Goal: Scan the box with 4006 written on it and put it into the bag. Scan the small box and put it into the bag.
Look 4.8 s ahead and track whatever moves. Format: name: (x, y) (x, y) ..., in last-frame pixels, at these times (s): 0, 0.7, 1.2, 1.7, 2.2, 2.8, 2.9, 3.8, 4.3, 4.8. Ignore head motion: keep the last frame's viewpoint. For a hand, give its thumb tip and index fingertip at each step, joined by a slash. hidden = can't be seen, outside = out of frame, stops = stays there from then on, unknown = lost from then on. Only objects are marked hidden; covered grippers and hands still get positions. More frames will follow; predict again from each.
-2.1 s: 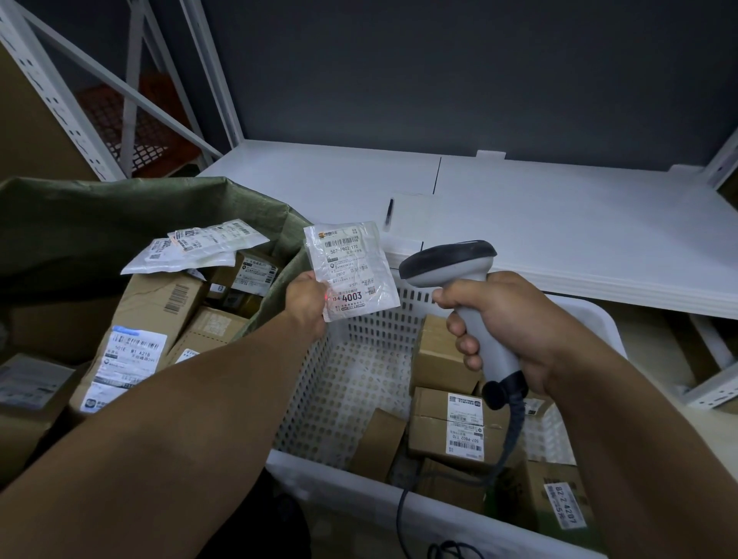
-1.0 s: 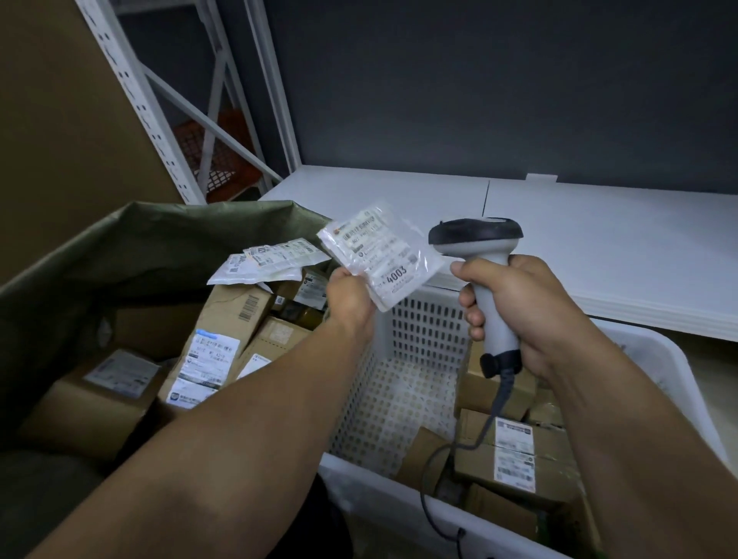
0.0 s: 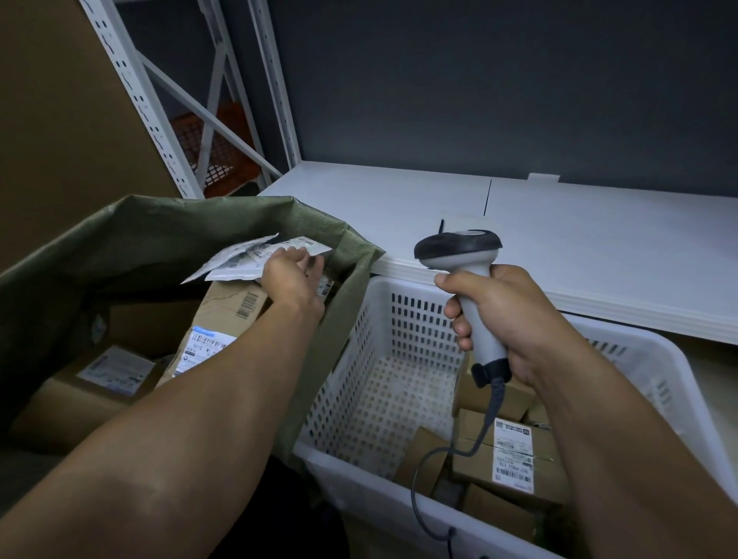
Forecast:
handheld barcode scanner: (467, 274) (519, 301) (534, 345) (528, 356) (535, 347) (544, 311) (539, 304) (537, 293) (537, 289) (532, 296)
small cardboard box marked 3006: (422, 461) (422, 461) (422, 461) (434, 477) (451, 410) (467, 331) (467, 327) (491, 306) (485, 299) (422, 303)
left hand: (306, 260)/(294, 251) (463, 341)/(465, 339) (450, 438)/(432, 421) (442, 457)/(434, 430) (447, 383)/(432, 379) (436, 310)/(459, 318) (438, 307)/(461, 315) (485, 312)/(475, 314) (466, 345)/(457, 314) (424, 340)/(417, 312)
right hand: (437, 278)/(445, 289) (492, 306)/(495, 315) (513, 351)/(516, 363) (509, 361)/(510, 370) (513, 351)/(512, 362) (514, 315)/(508, 321) (510, 306)/(503, 311) (508, 292)/(503, 295) (507, 292)/(504, 292) (498, 298)/(502, 311)

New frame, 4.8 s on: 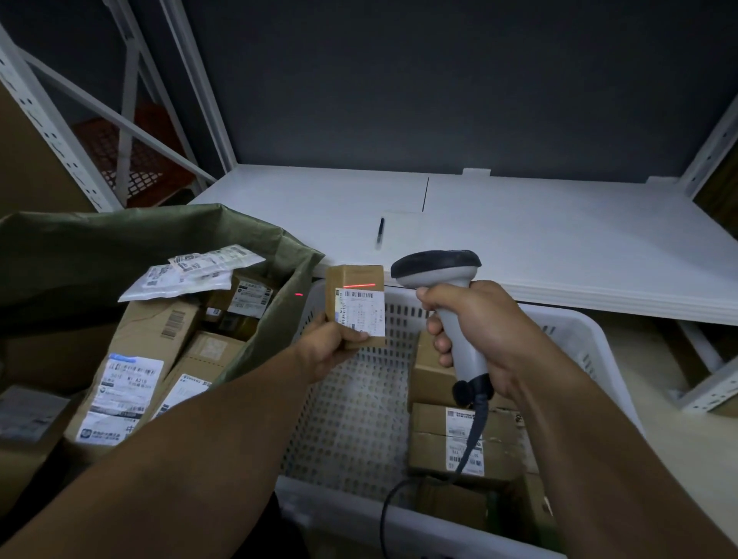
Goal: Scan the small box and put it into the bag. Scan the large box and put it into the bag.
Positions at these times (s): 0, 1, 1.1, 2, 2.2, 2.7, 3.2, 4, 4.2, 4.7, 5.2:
handheld barcode scanner: (447, 290) (458, 291) (456, 292) (436, 281) (420, 272) (368, 270) (360, 273) (423, 299) (438, 305) (453, 332) (475, 348)
small cardboard box marked 3006: (355, 305) (352, 301) (351, 300) (348, 280) (337, 263) (197, 244) (196, 313) (271, 354) stops
left hand: (365, 341)/(358, 314) (361, 335)/(351, 313) (359, 335)/(350, 313) (357, 316)/(353, 302) (347, 298)/(348, 290) (230, 257)/(229, 257) (224, 296)/(240, 297) (350, 317)/(359, 319) (372, 332)/(380, 336) (392, 381)/(395, 382) (418, 417)/(430, 432)
right hand: (417, 295)/(421, 308) (427, 299)/(427, 309) (424, 300)/(426, 310) (403, 285)/(407, 295) (386, 277)/(391, 289) (341, 301)/(347, 294) (332, 301)/(339, 299) (401, 325)/(402, 326) (415, 329)/(416, 331) (433, 350)/(433, 352) (459, 365)/(459, 366)

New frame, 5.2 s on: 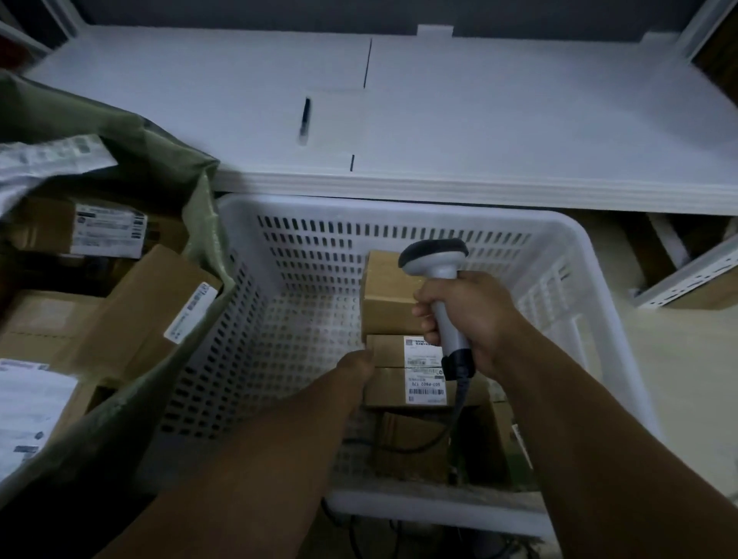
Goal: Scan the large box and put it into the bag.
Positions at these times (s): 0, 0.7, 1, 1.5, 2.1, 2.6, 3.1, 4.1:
handheld barcode scanner: (439, 274) (453, 284) (461, 287) (464, 285) (464, 266) (400, 232) (432, 205) (488, 197)
large taped cardboard box: (421, 371) (442, 374) (445, 370) (443, 363) (414, 342) (312, 232) (292, 183) (310, 186)
left hand: (373, 355)/(387, 370) (430, 367)/(428, 370) (435, 369)/(426, 373) (442, 377)/(429, 374) (393, 340)/(377, 332) (254, 266)/(258, 261) (227, 220)/(234, 226) (241, 221)/(249, 223)
right hand: (419, 299)/(418, 300) (435, 307)/(436, 312) (442, 310)/(442, 313) (445, 308)/(442, 312) (438, 293)/(434, 295) (362, 251)/(362, 260) (382, 219)/(388, 242) (430, 211)/(436, 234)

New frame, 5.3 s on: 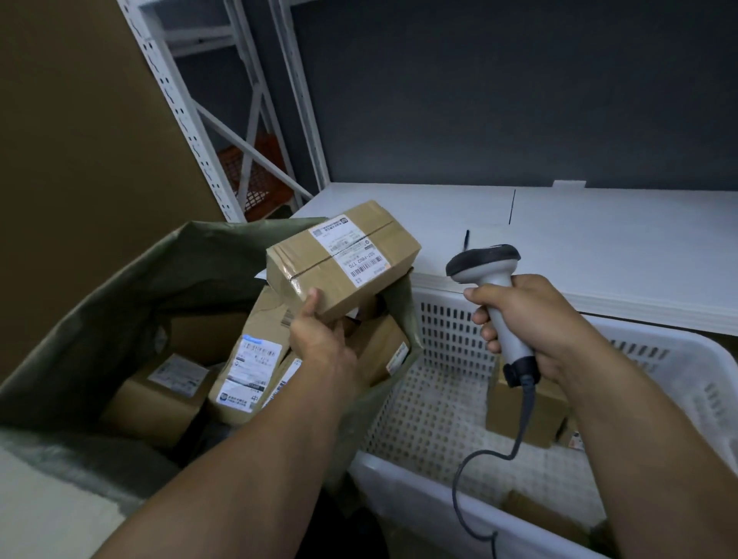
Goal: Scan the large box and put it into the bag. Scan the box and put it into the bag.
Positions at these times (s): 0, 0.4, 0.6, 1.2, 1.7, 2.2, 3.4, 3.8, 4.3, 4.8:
handheld barcode scanner: (492, 284) (480, 286) (482, 288) (486, 289) (495, 293) (485, 302) (477, 301) (460, 285) (468, 290) (493, 298)
large taped cardboard box: (344, 259) (313, 288) (315, 295) (319, 315) (329, 317) (250, 337) stops
green woven sack: (219, 357) (219, 357) (219, 357) (219, 357) (219, 357) (218, 356) (215, 345) (187, 317) (214, 343) (223, 346)
left hand: (326, 292)/(321, 296) (280, 307)/(272, 323) unknown
right hand: (469, 295)/(470, 303) (455, 295)/(458, 305) (456, 298)/(458, 306) (459, 298)/(462, 306) (467, 302)/(470, 312) (460, 313)/(461, 322) (451, 309)/(454, 319) (436, 293)/(439, 303) (444, 299)/(448, 308) (465, 305)/(470, 315)

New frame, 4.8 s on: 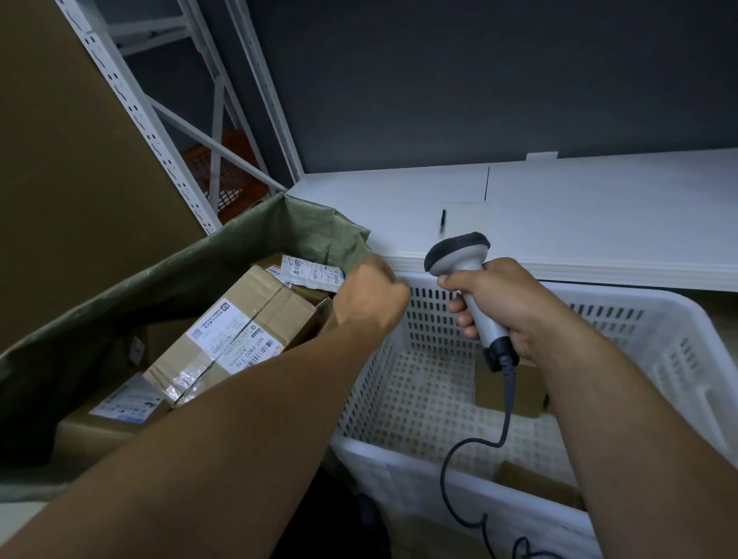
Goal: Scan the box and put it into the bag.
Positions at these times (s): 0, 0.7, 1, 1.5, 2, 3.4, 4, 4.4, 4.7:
handheld barcode scanner: (466, 271) (567, 305) (579, 314) (578, 319) (579, 323) (579, 321) (575, 282) (558, 290) (560, 291)
brown box with white and blue label: (510, 385) (510, 385) (517, 360) (522, 371) (520, 379) (539, 385) (511, 328) (481, 294) (472, 282)
green woven sack: (190, 343) (251, 330) stops
left hand: (399, 278)/(396, 277) (495, 336)/(489, 335) (513, 352)/(501, 337) (503, 364)/(493, 341) (516, 384)/(466, 342) (525, 355)/(532, 369) (488, 314)/(491, 324) (461, 343)/(472, 326) (457, 343)/(443, 300)
right hand: (439, 281)/(444, 291) (543, 312)/(545, 324) (556, 319)/(557, 330) (554, 324)/(552, 334) (553, 326)/(552, 337) (553, 326)/(552, 335) (543, 284)/(545, 295) (528, 289)/(524, 298) (529, 281)/(524, 295)

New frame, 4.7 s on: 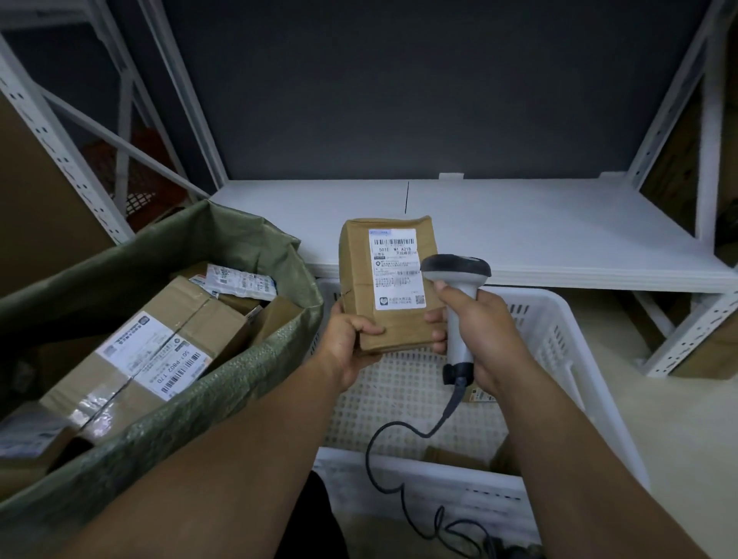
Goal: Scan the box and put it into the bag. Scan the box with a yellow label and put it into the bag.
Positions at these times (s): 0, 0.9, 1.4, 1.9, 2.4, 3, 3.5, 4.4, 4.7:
handheld barcode scanner: (458, 288) (471, 252) (472, 252) (457, 251) (422, 238) (396, 248) (403, 253) (484, 307) (480, 340)
brown box with white and blue label: (391, 284) (384, 296) (376, 298) (375, 260) (306, 195) (213, 259) (247, 250) stops
left hand: (380, 338)/(368, 301) (376, 339)/(372, 332) (371, 339)/(354, 326) (381, 310)/(376, 295) (341, 247)/(315, 247) (251, 269)/(213, 306) (275, 275)/(239, 267) (450, 402)/(437, 397) (451, 435)/(444, 432)
right hand: (435, 280)/(432, 292) (446, 246)/(450, 264) (448, 247)/(453, 267) (432, 250)/(438, 261) (396, 244)/(402, 253) (373, 256)/(381, 265) (379, 259)/(387, 268) (464, 317)/(466, 324) (466, 349)/(466, 354)

